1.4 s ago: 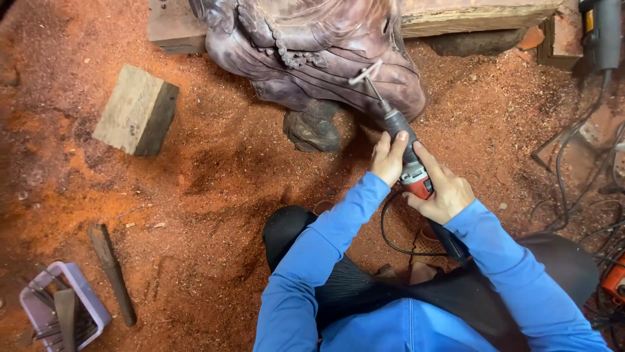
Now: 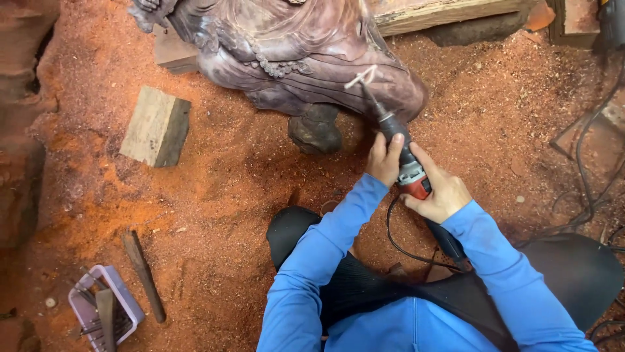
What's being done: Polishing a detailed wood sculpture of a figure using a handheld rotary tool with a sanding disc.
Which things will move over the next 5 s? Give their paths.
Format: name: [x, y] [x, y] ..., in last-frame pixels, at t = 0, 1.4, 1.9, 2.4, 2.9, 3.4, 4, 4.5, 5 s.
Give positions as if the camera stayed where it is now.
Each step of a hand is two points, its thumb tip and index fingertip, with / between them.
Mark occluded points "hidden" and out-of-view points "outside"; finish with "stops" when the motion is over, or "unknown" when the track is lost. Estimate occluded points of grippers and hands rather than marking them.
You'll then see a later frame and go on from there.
red and black rotary grinder with sanding disc: [413, 180] [394, 175] [400, 175] [403, 176] [409, 178] [404, 178] [406, 182] [355, 167] [310, 167]
left hand: [405, 135]/[400, 132] [382, 136]/[374, 134] [398, 132]/[390, 134] [406, 133]/[394, 138] [415, 143]/[402, 142] [408, 143]/[397, 138] [412, 150]/[402, 142] [334, 116]/[333, 106] [309, 118]/[309, 109]
right hand: [402, 203]/[412, 146] [392, 201]/[404, 147] [389, 197]/[404, 143] [390, 196]/[410, 144] [388, 195]/[419, 145] [381, 194]/[414, 143] [381, 194]/[417, 150] [346, 194]/[359, 124] [291, 188]/[317, 127]

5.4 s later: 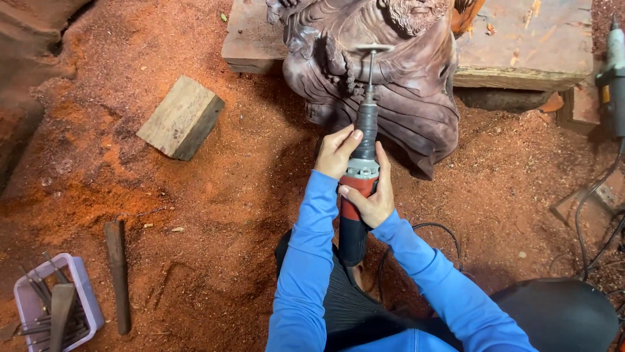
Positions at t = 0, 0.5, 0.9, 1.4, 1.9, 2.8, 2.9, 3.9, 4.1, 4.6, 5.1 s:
red and black rotary grinder with sanding disc: [360, 176] [346, 172] [340, 166] [335, 160] [343, 164] [359, 164] [360, 160] [374, 168] [380, 171] [382, 169] [388, 168]
left hand: [367, 132]/[364, 123] [350, 128]/[346, 120] [351, 143]/[346, 113] [344, 134]/[339, 106] [352, 138]/[348, 109] [365, 139]/[360, 106] [367, 137]/[360, 106] [378, 144]/[375, 123] [385, 146]/[381, 127] [389, 144]/[383, 130] [395, 142]/[387, 129]
right hand: [339, 189]/[379, 142] [322, 182]/[365, 138] [315, 169]/[366, 131] [312, 164]/[359, 124] [319, 166]/[369, 129] [336, 171]/[380, 124] [338, 170]/[381, 121] [352, 178]/[389, 125] [358, 180]/[395, 127] [363, 182]/[398, 126] [369, 182]/[402, 123]

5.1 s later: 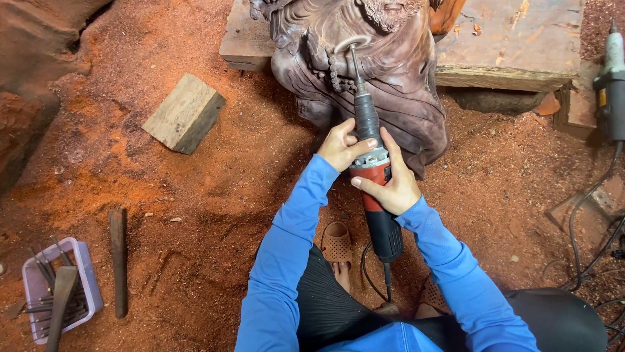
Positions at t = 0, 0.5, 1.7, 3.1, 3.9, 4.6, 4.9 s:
red and black rotary grinder with sanding disc: [371, 166] [380, 170] [371, 176] [373, 178] [387, 184] [416, 176] [420, 177]
left hand: [380, 141]/[373, 128] [388, 143]/[383, 130] [377, 153]/[368, 141] [374, 153]/[364, 146] [386, 157]/[374, 155] [405, 140]/[395, 140] [408, 144]/[398, 145]
right hand: [350, 179]/[384, 122] [358, 182]/[392, 124] [349, 191]/[378, 134] [356, 202]/[370, 140] [376, 209]/[380, 151] [411, 198]/[408, 145] [416, 199]/[413, 146]

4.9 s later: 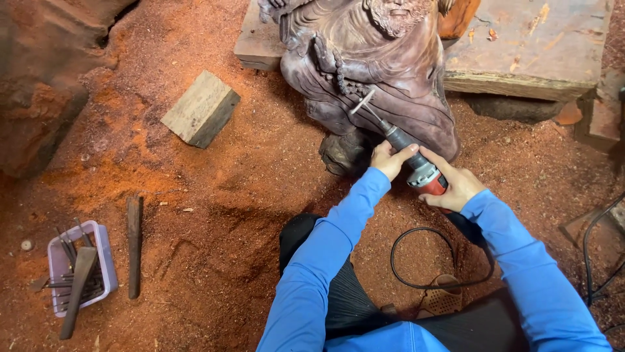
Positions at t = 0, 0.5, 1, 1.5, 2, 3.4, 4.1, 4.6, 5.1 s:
red and black rotary grinder with sanding disc: [427, 180] [389, 168] [380, 176] [270, 130] [258, 107] [268, 122] [271, 130] stops
left hand: [417, 146]/[407, 147] [393, 126]/[379, 119] [361, 186]/[358, 132] [239, 184]/[243, 150] [208, 159]/[214, 129] [232, 173]/[233, 141] [226, 177]/[230, 146] [231, 179]/[235, 146] [234, 177]/[238, 146]
right hand: [421, 202]/[420, 149] [368, 183]/[391, 125] [351, 190]/[408, 137] [310, 95]/[314, 94] [298, 81]/[295, 91] [306, 93]/[303, 98] [307, 107]/[304, 112] [307, 104]/[305, 109] [305, 99]/[304, 105]

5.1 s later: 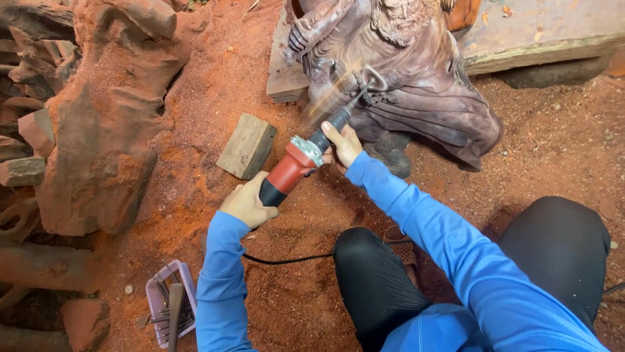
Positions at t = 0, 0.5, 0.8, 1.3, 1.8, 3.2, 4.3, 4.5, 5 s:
red and black rotary grinder with sanding disc: [302, 156] [303, 160] [309, 163] [336, 174] [365, 182] [450, 176] hidden hidden hidden
left hand: [280, 210]/[277, 181] [285, 214]/[282, 185] [293, 218]/[289, 192] [334, 226]/[325, 200] [381, 227]/[363, 204] [437, 132]/[420, 130] unknown
right hand: [326, 123]/[326, 128] [322, 122]/[324, 128] [324, 126]/[328, 133] [344, 137]/[349, 140] [360, 147]/[363, 141] [443, 208]/[459, 145] outside outside unknown

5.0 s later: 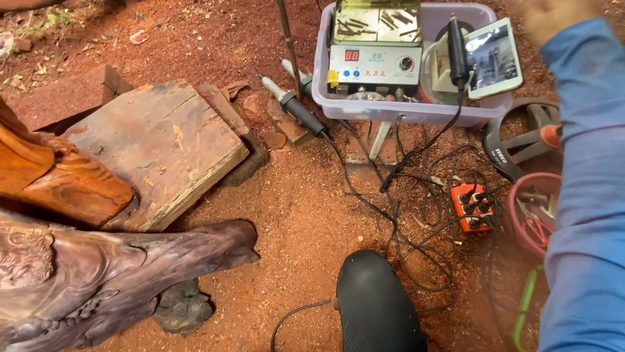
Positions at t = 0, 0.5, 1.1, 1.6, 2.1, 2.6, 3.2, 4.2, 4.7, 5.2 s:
red and black rotary grinder with sanding disc: hidden outside outside [141, 345] [174, 330] [188, 332] [189, 340] [98, 296] [103, 297] [123, 291]

